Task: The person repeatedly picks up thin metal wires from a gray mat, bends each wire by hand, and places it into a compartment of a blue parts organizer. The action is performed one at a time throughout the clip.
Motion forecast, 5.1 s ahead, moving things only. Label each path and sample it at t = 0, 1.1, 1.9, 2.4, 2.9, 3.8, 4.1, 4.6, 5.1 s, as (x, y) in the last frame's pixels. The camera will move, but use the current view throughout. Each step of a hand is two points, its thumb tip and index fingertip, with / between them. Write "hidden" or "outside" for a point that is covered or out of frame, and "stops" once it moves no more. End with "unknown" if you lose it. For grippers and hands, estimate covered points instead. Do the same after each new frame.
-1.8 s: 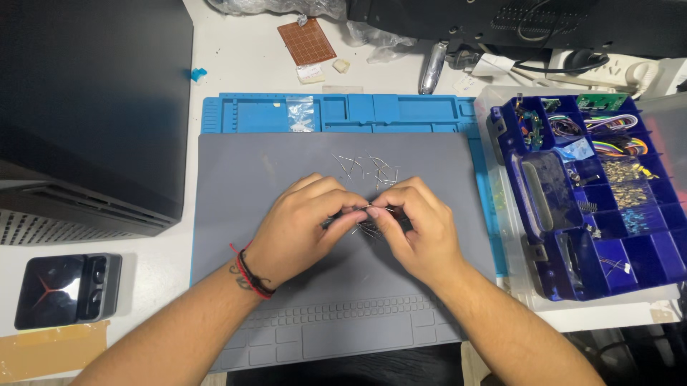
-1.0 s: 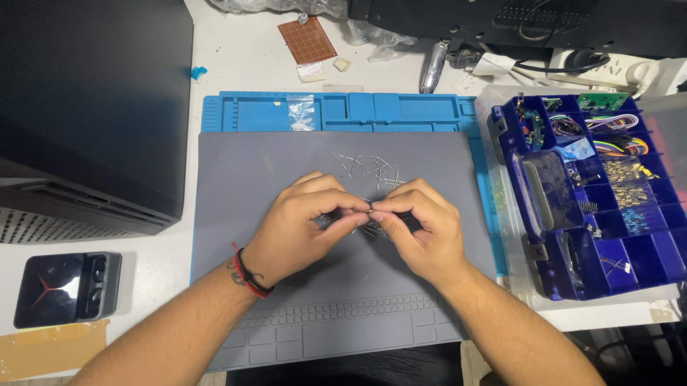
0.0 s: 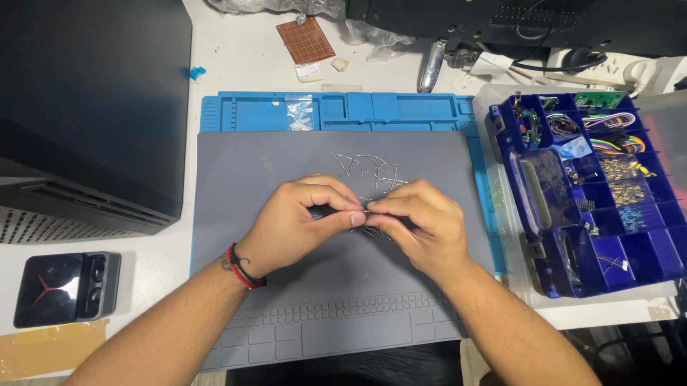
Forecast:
thin metal wire: (367, 211) (366, 214) (391, 193) (384, 191) hidden hidden hidden hidden hidden
thin metal wire: hidden hidden hidden hidden (345, 187) (366, 206) stops
left hand: (362, 219)/(361, 215) (363, 218)/(363, 217) (332, 211)/(330, 205) (324, 215)/(315, 213) (338, 189)/(345, 184) (357, 207)/(363, 202) (358, 211)/(364, 206) (358, 213)/(364, 209) (357, 206)/(361, 205)
right hand: (367, 214)/(370, 207) (371, 213)/(372, 212) (398, 188)/(398, 199) (390, 191)/(393, 198) (377, 213)/(387, 215) (369, 216)/(374, 200) stops

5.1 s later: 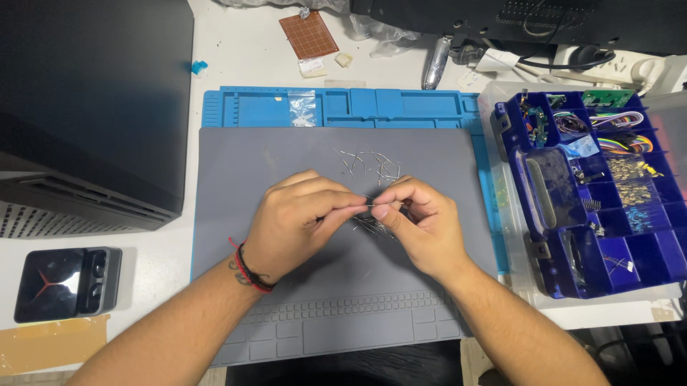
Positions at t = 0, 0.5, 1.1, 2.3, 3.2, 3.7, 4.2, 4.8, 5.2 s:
thin metal wire: (370, 205) (371, 203) (371, 210) (370, 204) (371, 208) (373, 206) (388, 190) (382, 192) (379, 194)
left hand: (360, 203)/(365, 202) (359, 204)/(363, 205) (355, 206)/(359, 208) (352, 204)/(362, 203) (358, 210)/(366, 207) (358, 208)/(370, 204) (336, 215)/(337, 202) (341, 210)/(331, 212) (338, 186)/(345, 175)
right hand: (373, 210)/(377, 203) (378, 205)/(382, 203) (369, 211)/(373, 210) (373, 206)/(376, 203) (371, 211)/(374, 206) (376, 208)/(378, 205) (386, 196)/(392, 191) (378, 196)/(383, 186) (376, 198)/(378, 186)

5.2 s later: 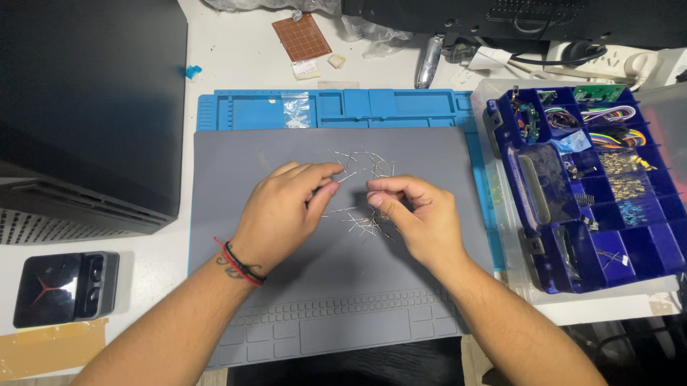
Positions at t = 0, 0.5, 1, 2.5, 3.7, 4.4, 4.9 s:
thin metal wire: (372, 193) (369, 195) (369, 199) (385, 189) (642, 175) hidden hidden
thin metal wire: (340, 180) (345, 185) (356, 201) (361, 208) (345, 187) (346, 186) (353, 197)
left hand: (332, 186)/(338, 175) (342, 190)/(351, 182) (355, 203)/(359, 193) (356, 216)/(362, 213) (341, 192)/(344, 194) (341, 192)/(344, 194) (347, 201)/(349, 204)
right hand: (370, 197)/(371, 185) (367, 199)/(369, 189) (363, 202)/(365, 195) (386, 187)/(385, 184) (653, 176)/(648, 176) (619, 189)/(615, 184) (444, 237)/(453, 198)

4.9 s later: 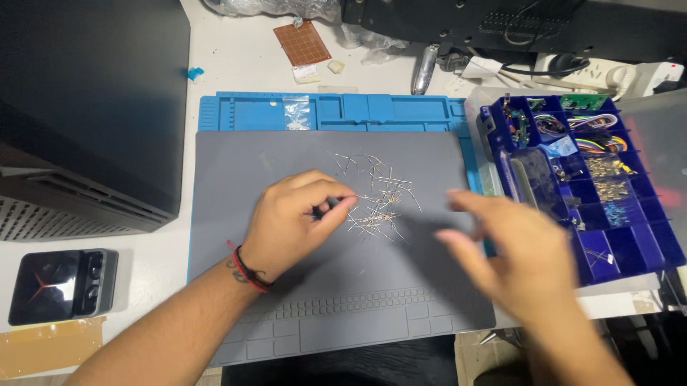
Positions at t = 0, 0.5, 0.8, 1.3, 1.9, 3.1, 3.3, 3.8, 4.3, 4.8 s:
thin metal wire: (355, 196) (364, 207) (369, 212) (371, 216) (370, 218) (377, 215) (379, 217) (376, 216) (375, 211) (409, 198)
left hand: (350, 200)/(351, 203) (354, 210)/(361, 204) (356, 213)/(363, 209) (366, 224)/(370, 215) (363, 225)/(367, 216) (364, 223)/(366, 212) (364, 225)/(367, 215) (363, 224)/(366, 214) (358, 216)/(358, 209) (351, 206)/(355, 199)
right hand: (442, 235)/(451, 198) (371, 209)/(369, 205) (371, 213)/(372, 210) (373, 216)/(375, 213) (370, 218)/(373, 215) (371, 219)/(374, 212) (370, 222)/(374, 216) (370, 223)/(373, 216) (374, 216)/(377, 207) (404, 198)/(411, 201)

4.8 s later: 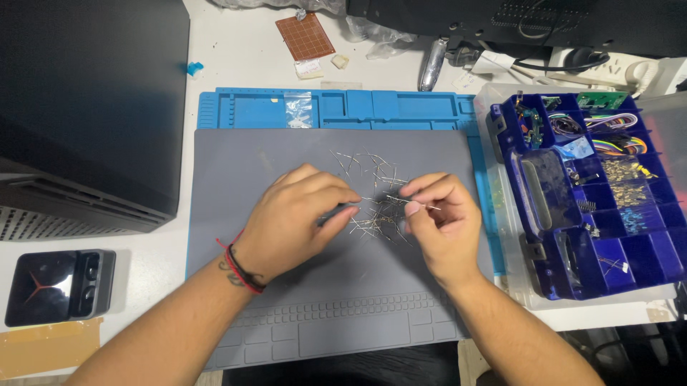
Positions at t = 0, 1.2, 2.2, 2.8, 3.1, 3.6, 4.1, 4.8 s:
thin metal wire: (413, 202) (390, 202) hidden hidden hidden hidden hidden hidden
thin metal wire: hidden (357, 198) (370, 215) stops
left hand: (352, 209)/(356, 202) (342, 196)/(357, 196) (361, 215)/(367, 211) (360, 218)/(366, 217) (362, 222)/(363, 218) (360, 225)/(365, 220) (358, 219)/(362, 213) (361, 222)/(368, 217)
right hand: (408, 202)/(415, 205) (384, 206)/(389, 197) (369, 219)/(376, 212) (373, 217)/(375, 217) (375, 221)/(376, 218) (373, 222)/(375, 219) (382, 216)/(383, 209) (374, 220)/(377, 218)

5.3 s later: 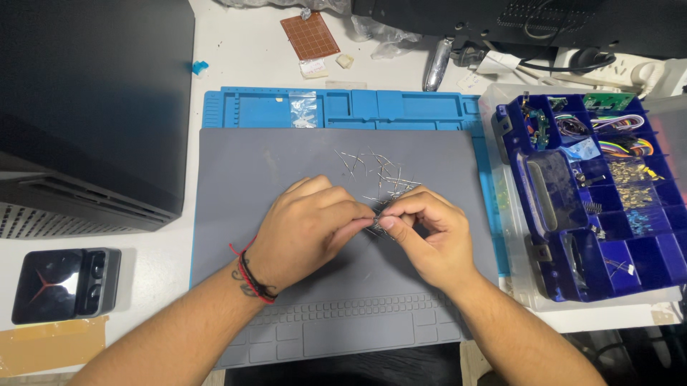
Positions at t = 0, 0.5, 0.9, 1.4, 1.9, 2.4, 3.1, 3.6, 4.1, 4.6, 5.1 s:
thin metal wire: (378, 217) (378, 217) (377, 222) (377, 229) (434, 203) (650, 232) (661, 193) (624, 195) (624, 186) hidden hidden
left hand: (367, 221)/(374, 213) (369, 225)/(375, 215) (369, 227)/(375, 218) (371, 231)/(378, 225) (343, 201)/(338, 193) (301, 192)/(268, 206) (304, 244)/(288, 244) (298, 238)/(286, 243) (299, 239)/(289, 242) stops
right hand: (383, 218)/(386, 216) (380, 220)/(381, 210) (378, 224)/(380, 219) (377, 229)/(383, 227) (439, 202)/(446, 195) (657, 232)/(663, 234) (672, 201)/(667, 192) (627, 201)/(622, 189) (629, 195)/(634, 189) (653, 184)/(649, 178) (646, 174)/(648, 175)

